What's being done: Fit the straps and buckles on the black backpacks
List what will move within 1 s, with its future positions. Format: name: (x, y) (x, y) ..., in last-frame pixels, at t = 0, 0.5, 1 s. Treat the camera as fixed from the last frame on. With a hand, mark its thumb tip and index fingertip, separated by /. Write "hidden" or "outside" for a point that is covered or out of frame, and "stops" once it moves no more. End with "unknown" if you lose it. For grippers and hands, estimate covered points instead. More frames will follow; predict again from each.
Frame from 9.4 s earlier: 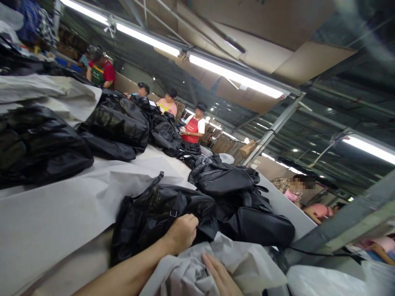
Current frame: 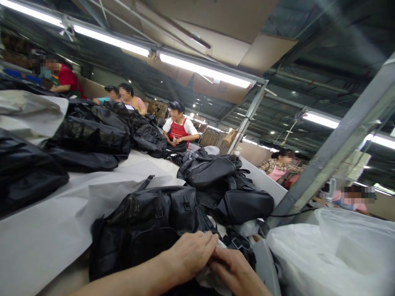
black backpack with front pockets: (151, 234) (153, 233) (147, 261)
crumpled white stuffing paper: (211, 275) (211, 261) outside
left hand: (206, 258)/(218, 242) (181, 275)/(209, 252) outside
right hand: (215, 260)/(207, 262) (208, 238)/(205, 232) unknown

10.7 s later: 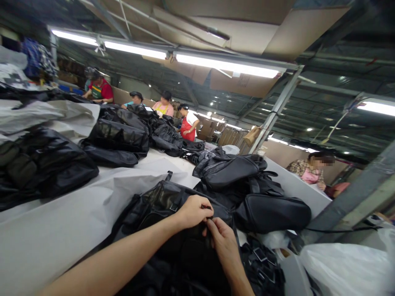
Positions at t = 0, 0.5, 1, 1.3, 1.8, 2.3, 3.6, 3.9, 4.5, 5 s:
left hand: (209, 213)/(212, 216) (214, 250)/(217, 253) (203, 232)/(201, 231) (200, 230)/(206, 225) (206, 223)/(205, 229) (204, 221)/(203, 223) (201, 225)/(202, 227) (200, 226)/(202, 225) (206, 229)/(205, 231) (199, 234)/(200, 237)
right hand: (207, 218)/(206, 232) (212, 246)/(205, 248) (219, 258)/(206, 247) (223, 256)/(208, 245) (221, 217)/(218, 220) (207, 215)/(211, 214) (205, 223)/(203, 228) (210, 222)/(205, 227) (207, 222)/(203, 223) (209, 228)/(213, 230)

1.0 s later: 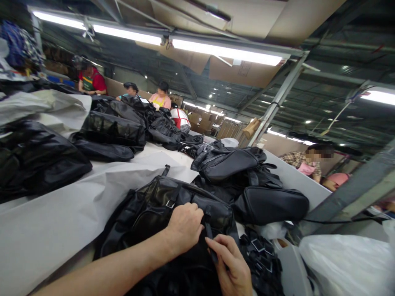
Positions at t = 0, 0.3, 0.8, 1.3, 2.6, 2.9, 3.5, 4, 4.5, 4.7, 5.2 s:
black backpack with front pockets: (168, 237) (169, 237) (173, 236) (173, 236) (174, 233) (173, 233) (171, 232) (167, 234) (160, 235) stops
left hand: (201, 226)/(199, 225) (198, 224)/(204, 219) (204, 217)/(203, 223) (202, 215)/(200, 217) (199, 219)/(200, 221) (198, 220)/(199, 219) (204, 223)/(203, 225) (197, 228)/(198, 231) stops
right hand: (218, 252)/(204, 241) (221, 249)/(206, 239) (219, 211)/(217, 214) (205, 209)/(209, 207) (203, 217)/(201, 221) (208, 216)/(203, 220) (205, 216)/(201, 217) (207, 222)/(211, 223) (204, 223)/(208, 218) (204, 222)/(208, 220) (206, 225)/(209, 223)

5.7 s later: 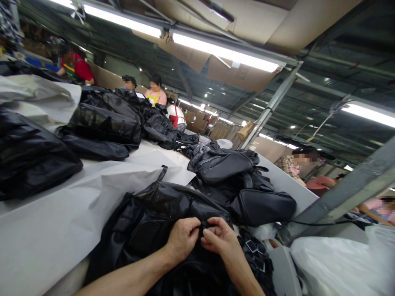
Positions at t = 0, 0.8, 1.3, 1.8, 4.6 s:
black backpack with front pockets: (160, 243) (162, 241) (162, 242) (167, 245) (99, 7)
left hand: (195, 231)/(197, 237) (195, 231)/(196, 237) (196, 232)/(197, 237) (198, 224)/(199, 226) outside/(18, 14)
right hand: (204, 229)/(208, 223) (205, 225)/(205, 227) (208, 219)/(205, 221) (215, 210)/(214, 194) unknown

